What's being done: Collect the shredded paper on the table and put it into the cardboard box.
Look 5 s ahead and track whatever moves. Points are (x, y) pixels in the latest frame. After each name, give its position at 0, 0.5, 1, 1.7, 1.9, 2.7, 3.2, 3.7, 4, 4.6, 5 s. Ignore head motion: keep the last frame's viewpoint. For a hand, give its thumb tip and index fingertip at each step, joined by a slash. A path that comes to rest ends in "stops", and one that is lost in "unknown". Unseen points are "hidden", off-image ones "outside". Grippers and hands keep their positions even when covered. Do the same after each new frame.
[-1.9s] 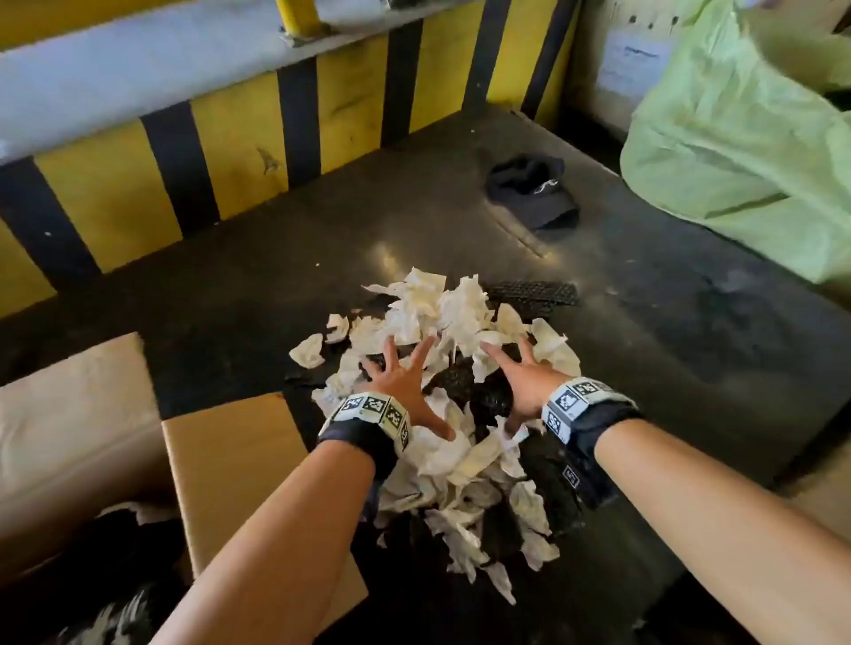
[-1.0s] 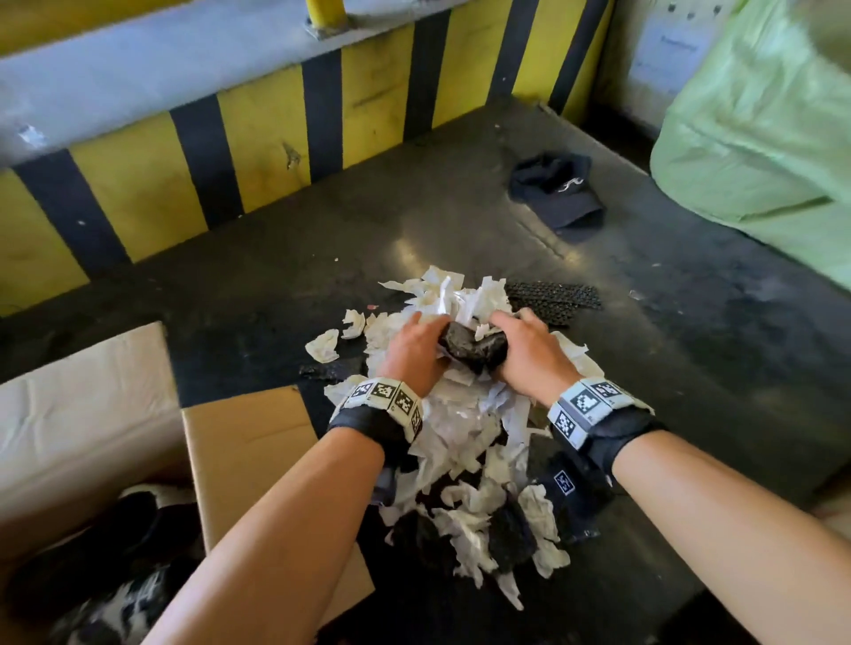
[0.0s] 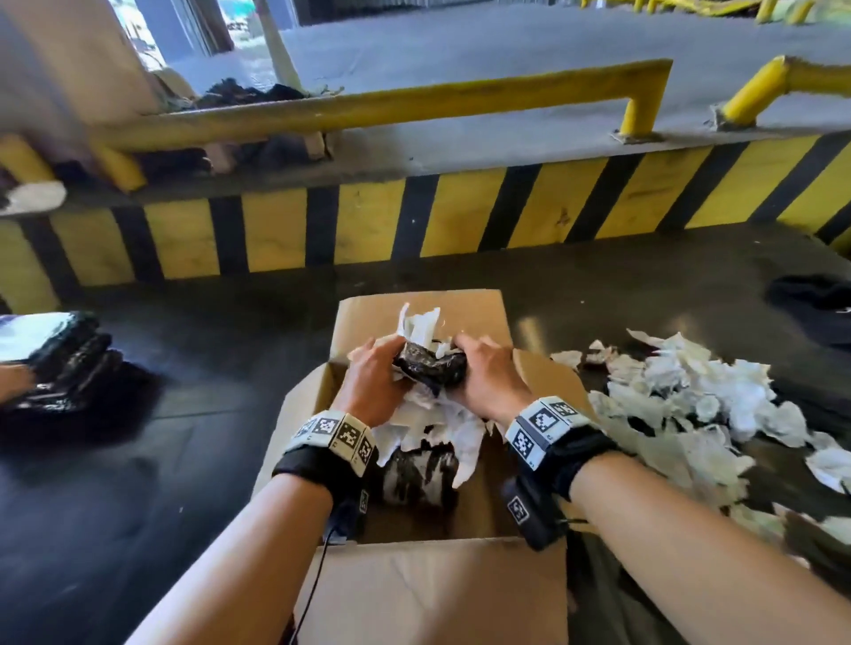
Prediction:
bunch of white and black paper shreds: (428, 372) (422, 437) (421, 439) (381, 429) (381, 429) (381, 429) (381, 429) (381, 429) (381, 429) hidden hidden
bunch of white paper shreds: (711, 379) (711, 379) (711, 379) (711, 379) (711, 379) (701, 379) (706, 399) (735, 326) (635, 296) (416, 393) (419, 428)
left hand: (408, 380)/(414, 360) (417, 449)/(401, 389) (405, 446)/(397, 388) (526, 382)/(515, 347) (636, 387)/(613, 332) (715, 390)/(689, 343) (703, 400)/(699, 384) (732, 335)/(726, 311) (641, 316)/(631, 290) (411, 418)/(400, 388) (420, 453)/(397, 400)
right hand: (442, 392)/(449, 356) (440, 465)/(450, 429) (430, 446)/(428, 390) (566, 385)/(561, 353) (698, 400)/(690, 347) (724, 400)/(740, 358) (743, 403)/(728, 387) (767, 339)/(772, 315) (678, 310)/(666, 286) (419, 432)/(430, 371) (434, 468)/(443, 390)

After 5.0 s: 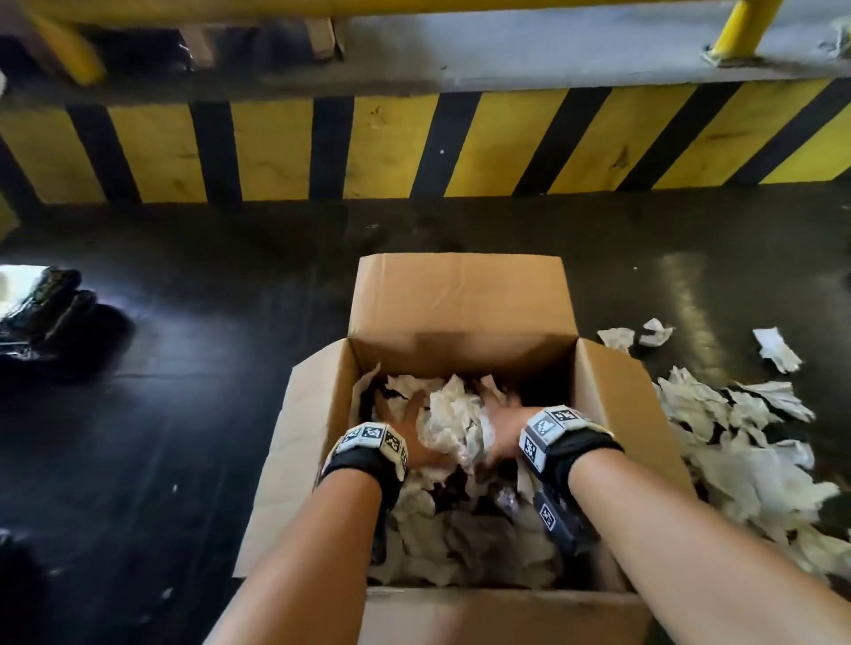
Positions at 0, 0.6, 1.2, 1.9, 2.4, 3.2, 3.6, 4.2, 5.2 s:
bunch of white paper shreds: (452, 419) (453, 412) (453, 422) (471, 421) (485, 421) (485, 421) (485, 421) hidden hidden
bunch of white paper shreds: (784, 555) (784, 555) (784, 555) (784, 555) (784, 555) (793, 542) outside (737, 365) (455, 420)
left hand: (459, 458)/(427, 385) (444, 460)/(429, 374) (404, 488)/(409, 405) (649, 431)/(620, 365) (845, 617)/(798, 465) (749, 535)/(764, 516) (834, 493)/(845, 473) (700, 381)/(704, 359) (456, 453)/(428, 392)
right hand: (472, 472)/(481, 374) (489, 461)/(483, 369) (489, 477)/(476, 374) (709, 413)/(706, 340) outside/(844, 487) (850, 592)/(806, 538) outside (727, 426)/(738, 361) (478, 463)/(485, 377)

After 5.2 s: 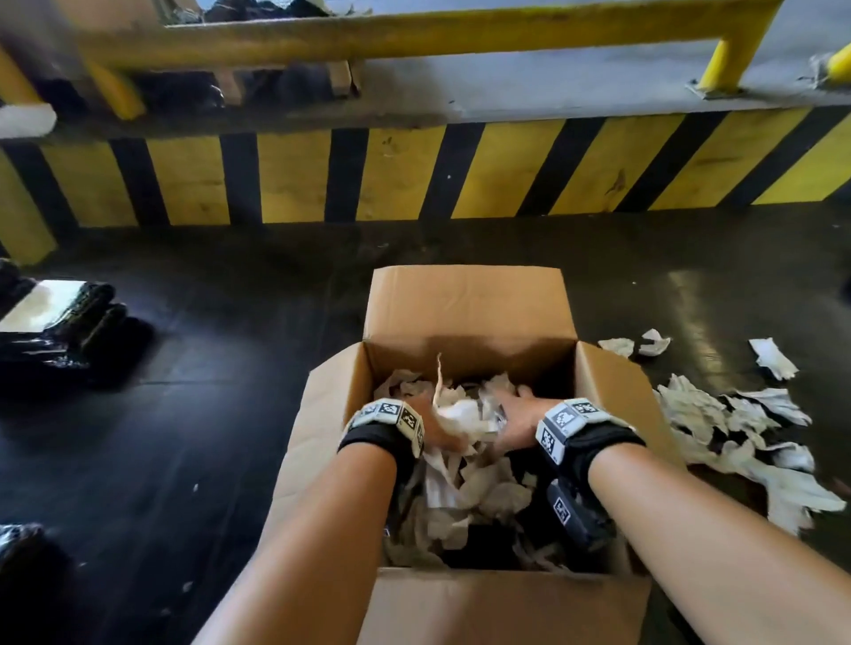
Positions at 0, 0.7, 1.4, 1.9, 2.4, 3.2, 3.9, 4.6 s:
bunch of white paper shreds: (463, 419) (461, 416) (462, 425) (419, 419) (419, 419) (419, 419) (419, 419) hidden
bunch of white paper shreds: (718, 419) (718, 419) (718, 419) (718, 419) (718, 419) (726, 441) (774, 348) (476, 379)
left hand: (464, 449)/(436, 395) (440, 444)/(432, 393) (440, 441)/(438, 390) (644, 400)/(608, 348) (755, 467)/(728, 377) (706, 440)/(700, 418) (753, 345)/(748, 330) (459, 396)/(450, 373)
right hand: (484, 458)/(490, 380) (485, 441)/(480, 379) (479, 444)/(477, 399) (709, 412)/(692, 358) outside/(793, 393) (759, 464)/(735, 424) (827, 380)/(820, 351) (513, 415)/(515, 386)

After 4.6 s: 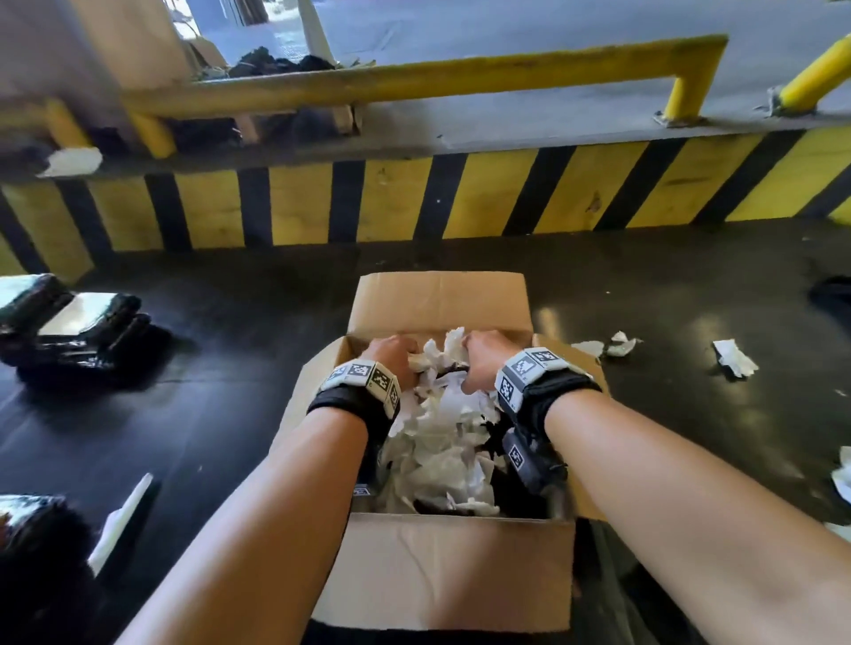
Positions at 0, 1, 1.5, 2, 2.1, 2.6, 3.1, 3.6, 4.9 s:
bunch of white paper shreds: (441, 366) (437, 410) (436, 403) (412, 392) (407, 390) (407, 390) (407, 390) (407, 390) hidden
small bunch of white and black scraps: (684, 565) (684, 565) (684, 565) (684, 565) (684, 565) (684, 565) (683, 548) (717, 493) (411, 389)
white paper strips: outside outside outside outside outside outside outside (843, 491) (450, 388)
left hand: (422, 376)/(417, 359) (408, 439)/(399, 388) (429, 436)/(407, 381) (580, 389)/(560, 344) (655, 417)/(630, 366) (783, 622)/(714, 503) (731, 599)/(710, 538) (730, 495)/(730, 487) (413, 411)/(391, 363)
right hand: (467, 391)/(470, 368) (463, 459)/(459, 422) (448, 446)/(454, 383) (628, 396)/(629, 361) (707, 427)/(711, 384) outside (840, 537)/outside outside (464, 436)/(456, 362)

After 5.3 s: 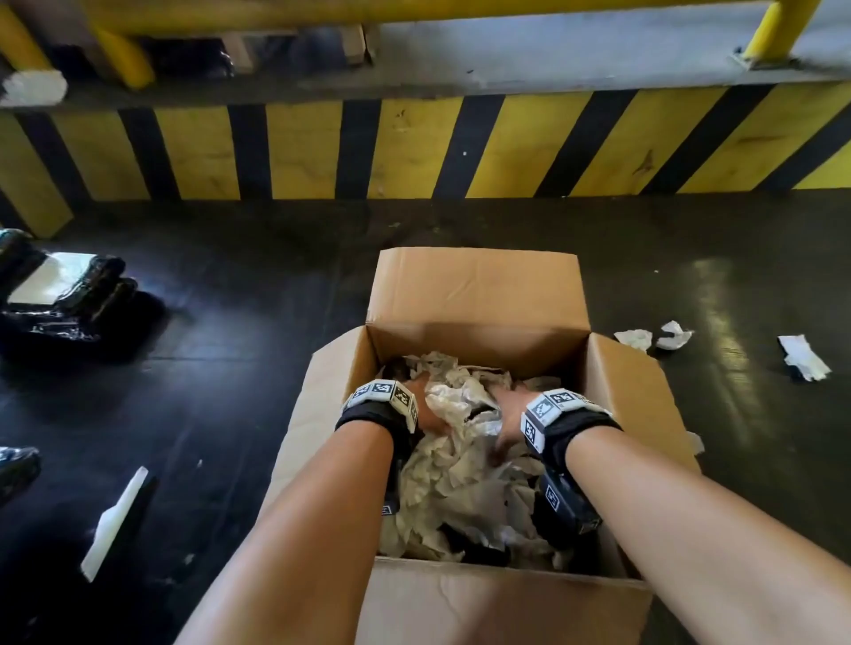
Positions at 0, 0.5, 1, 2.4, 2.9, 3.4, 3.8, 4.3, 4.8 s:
left hand: (452, 434)/(427, 362) (444, 409)/(413, 344) unknown
right hand: (483, 459)/(490, 388) (497, 409)/(506, 348) unknown

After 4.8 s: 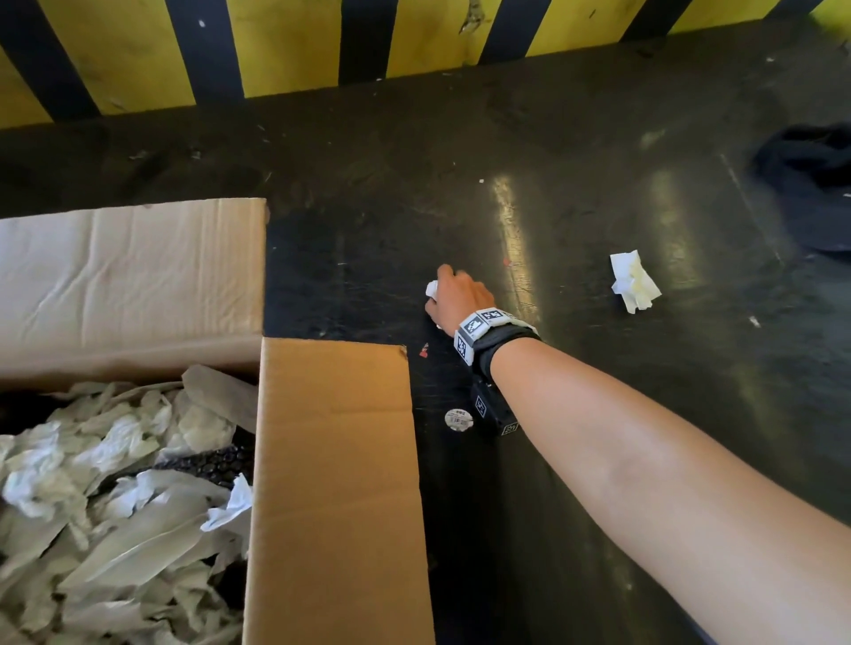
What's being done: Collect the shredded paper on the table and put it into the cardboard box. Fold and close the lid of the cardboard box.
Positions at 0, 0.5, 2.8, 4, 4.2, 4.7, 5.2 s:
brown cardboard box: (173, 459) (173, 459) (173, 459) (115, 540) (140, 516) (170, 476) (180, 459)

